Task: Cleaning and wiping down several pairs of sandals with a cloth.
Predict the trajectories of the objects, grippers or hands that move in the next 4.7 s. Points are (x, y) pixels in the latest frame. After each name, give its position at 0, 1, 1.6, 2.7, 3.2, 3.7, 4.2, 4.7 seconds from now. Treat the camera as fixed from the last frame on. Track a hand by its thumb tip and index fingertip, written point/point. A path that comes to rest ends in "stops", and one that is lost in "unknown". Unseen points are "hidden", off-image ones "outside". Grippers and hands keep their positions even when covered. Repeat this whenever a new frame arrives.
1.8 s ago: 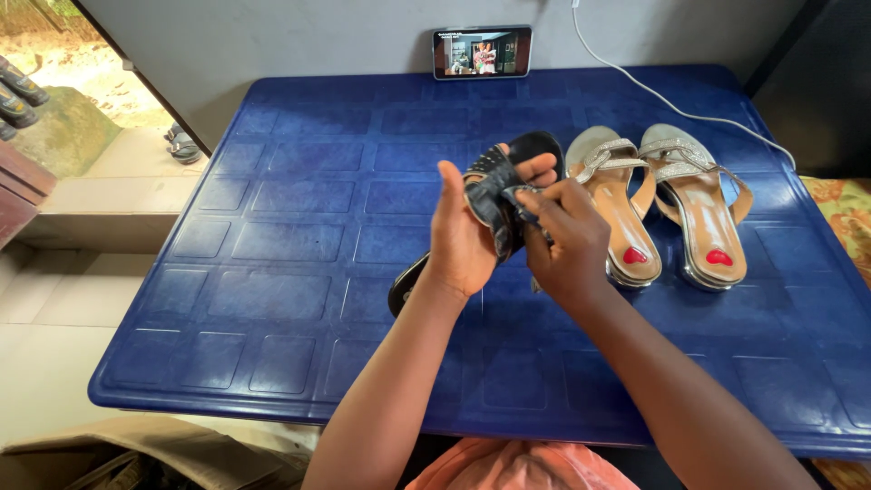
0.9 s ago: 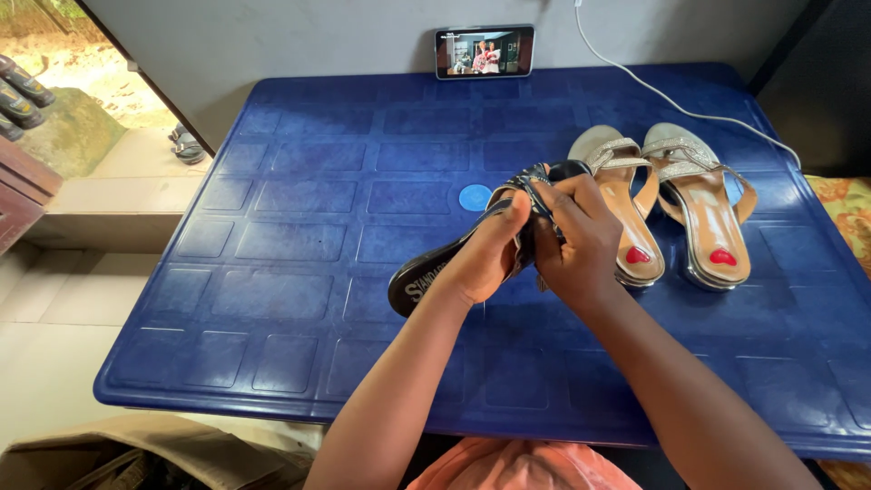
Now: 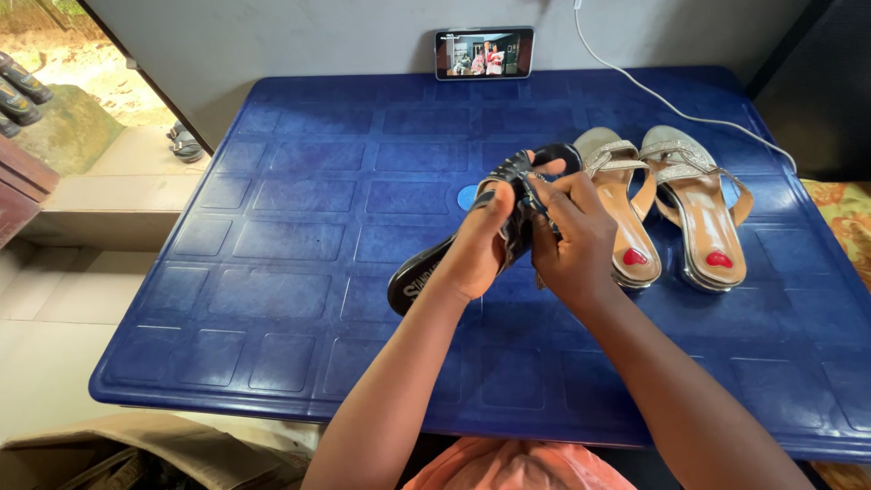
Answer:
black wedge sandal: (493, 212) (482, 196) (480, 197) (486, 200) (478, 199) (478, 222) stops
patterned cloth: (538, 207) (523, 249) (519, 254) (528, 246) (517, 253) (549, 218) stops
left hand: (497, 185)/(536, 153) (389, 161)/(463, 138) (394, 160)/(465, 133) (446, 163)/(491, 128) (482, 175)/(501, 132) (586, 261)/(549, 194) (587, 263)/(546, 210) (586, 263)/(547, 207)
right hand: (535, 208)/(530, 175) (529, 216)/(534, 206) (523, 222)/(529, 214) (531, 213)/(542, 206) (519, 229)/(528, 214) (537, 216)/(545, 203) (538, 218)/(536, 196) (535, 218)/(538, 201)

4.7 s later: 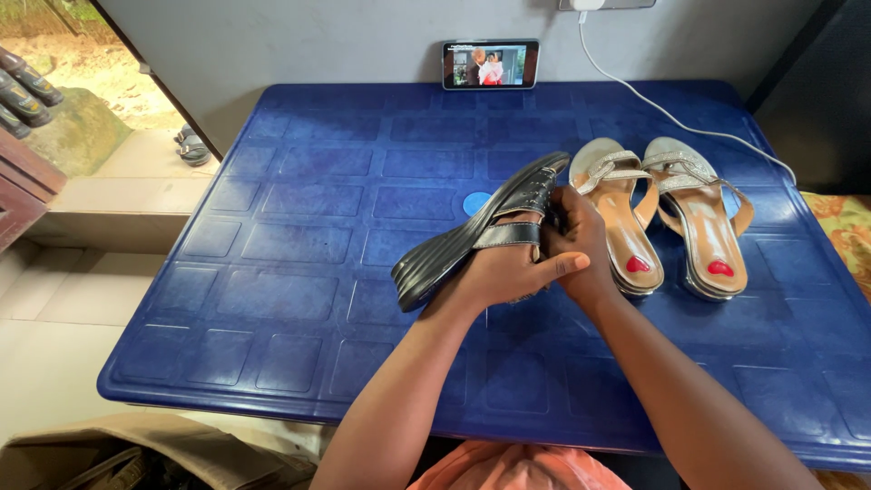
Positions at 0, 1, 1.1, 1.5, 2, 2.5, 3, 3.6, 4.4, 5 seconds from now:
black wedge sandal: (482, 226) (481, 226) (481, 226) (482, 221) (483, 222) (488, 220) (504, 212) (544, 184) (541, 190) (509, 178)
patterned cloth: (554, 222) (553, 221) (554, 221) (545, 249) (544, 248) (546, 242) (555, 235) (575, 231) (570, 236) (571, 228)
left hand: (588, 267)/(550, 213) (590, 269)/(546, 230) (590, 268)/(551, 207) (581, 258)/(545, 225) (579, 255)/(551, 210) (579, 247)/(557, 179) (582, 246)/(569, 220) (553, 217)/(549, 199) (522, 212)/(503, 180) (499, 197)/(500, 196)
right hand: (539, 223)/(542, 206) (540, 223)/(536, 203) (540, 221)/(535, 202) (541, 223)/(531, 204) (541, 222)/(531, 206) (542, 215)/(536, 199) (555, 206)/(552, 191) (589, 185)/(592, 173) (580, 190)/(580, 181) (579, 184)/(612, 198)

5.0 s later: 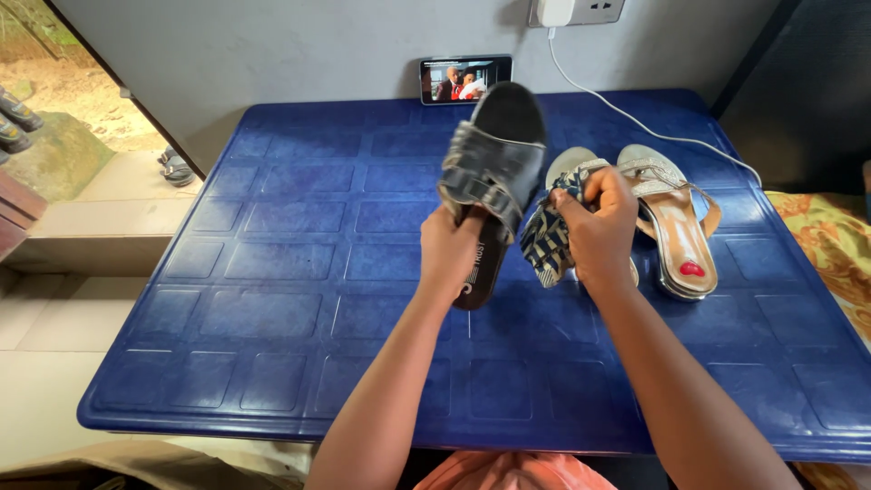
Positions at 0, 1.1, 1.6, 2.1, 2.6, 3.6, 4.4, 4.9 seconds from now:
black wedge sandal: (489, 188) (472, 210) (474, 208) (457, 203) (473, 207) (486, 211) (494, 215) (496, 217)
patterned cloth: (550, 234) (514, 249) (516, 253) (512, 275) (514, 262) (524, 246) (536, 226) (539, 220)
left hand: (479, 206)/(480, 205) (470, 213)/(486, 216) (475, 211)/(484, 210) (458, 205)/(466, 208) (472, 210)/(480, 208) (485, 215)/(494, 211) (490, 214)/(502, 216) (491, 217)/(500, 215)
right hand: (555, 192)/(587, 204) (505, 235)/(500, 216) (509, 229)/(510, 211) (496, 256)/(490, 235) (504, 240)/(503, 219) (518, 223)/(524, 201) (535, 207)/(539, 178) (544, 200)/(544, 171)

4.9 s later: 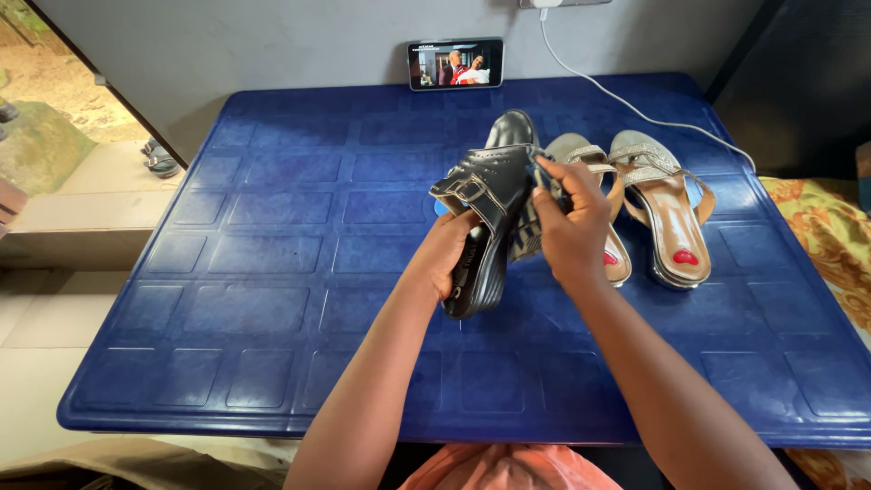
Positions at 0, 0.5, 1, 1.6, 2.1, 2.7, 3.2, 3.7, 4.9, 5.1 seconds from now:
black wedge sandal: (489, 208) (490, 210) (491, 211) (494, 213) (486, 207) (492, 215) (479, 208) (459, 200) (474, 202) (454, 196)
patterned cloth: (532, 211) (533, 207) (536, 210) (544, 209) (528, 212) (544, 214) (520, 223) (495, 252) (512, 255) (505, 273)
left hand: (483, 208)/(493, 206) (487, 208)/(493, 209) (489, 211)/(496, 216) (492, 217)/(499, 222) (482, 211)/(490, 215) (489, 218)/(496, 227) (478, 211)/(488, 213) (457, 204)/(468, 206) (477, 206)/(483, 205) (458, 198)/(467, 202)
right hand: (537, 190)/(537, 161) (540, 187)/(542, 158) (548, 186)/(546, 157) (557, 182)/(557, 153) (542, 184)/(540, 161) (557, 176)/(559, 161) (525, 195)/(531, 189) (490, 245)/(485, 229) (507, 220)/(514, 209) (489, 243)/(489, 229)

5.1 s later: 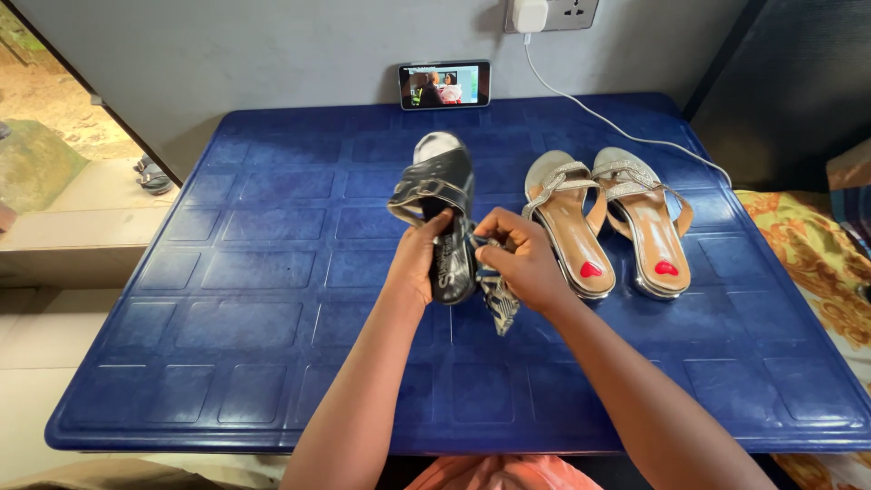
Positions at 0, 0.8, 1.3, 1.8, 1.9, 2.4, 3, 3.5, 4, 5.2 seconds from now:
black wedge sandal: (444, 210) (447, 200) (465, 212) (470, 216) (470, 215) (468, 210) (461, 206) (448, 203) (446, 195) (475, 220)
patterned cloth: (494, 283) (489, 248) (471, 241) (485, 234) (489, 230) (492, 234) (489, 257) (483, 267) (463, 239) (489, 216)
left hand: (448, 211)/(457, 215) (446, 206)/(442, 193) (463, 215)/(461, 208) (472, 216)/(463, 211) (473, 216)/(465, 208) (456, 209)/(464, 197) (446, 204)/(463, 210) (433, 198)/(449, 206) (450, 206)/(427, 198) (469, 211)/(461, 214)
right hand: (478, 254)/(478, 241) (482, 247)/(478, 232) (476, 255)/(466, 238) (487, 240)/(481, 226) (490, 236)/(484, 220) (489, 234)/(487, 216) (481, 244)/(475, 224) (479, 258)/(466, 229) (479, 256)/(458, 237) (488, 246)/(480, 217)

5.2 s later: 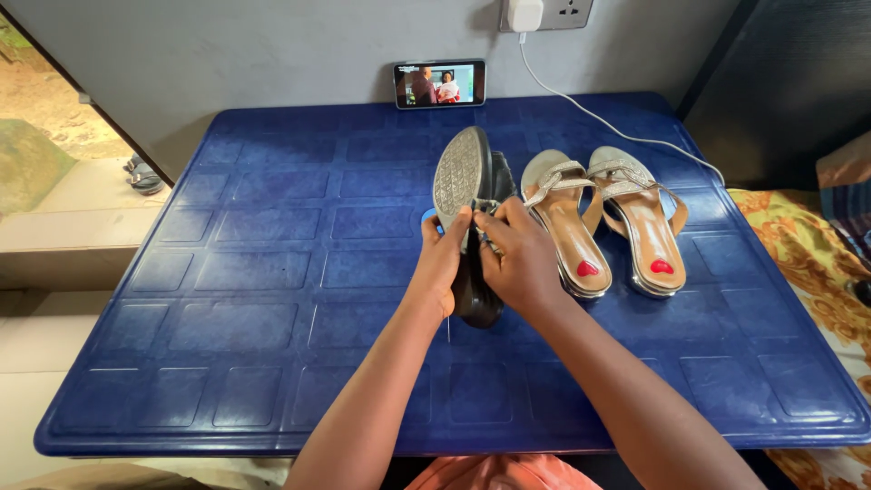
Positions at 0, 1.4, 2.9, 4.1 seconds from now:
black wedge sandal: (471, 218) (406, 203) (469, 217) (487, 226)
patterned cloth: (485, 214) (451, 251) (480, 216) (518, 194)
left hand: (465, 209)/(456, 212) (397, 198)/(388, 208) (462, 211)/(453, 212) (500, 234)/(469, 213)
right hand: (484, 244)/(475, 215) (456, 274)/(442, 247) (489, 240)/(474, 217) (526, 210)/(516, 185)

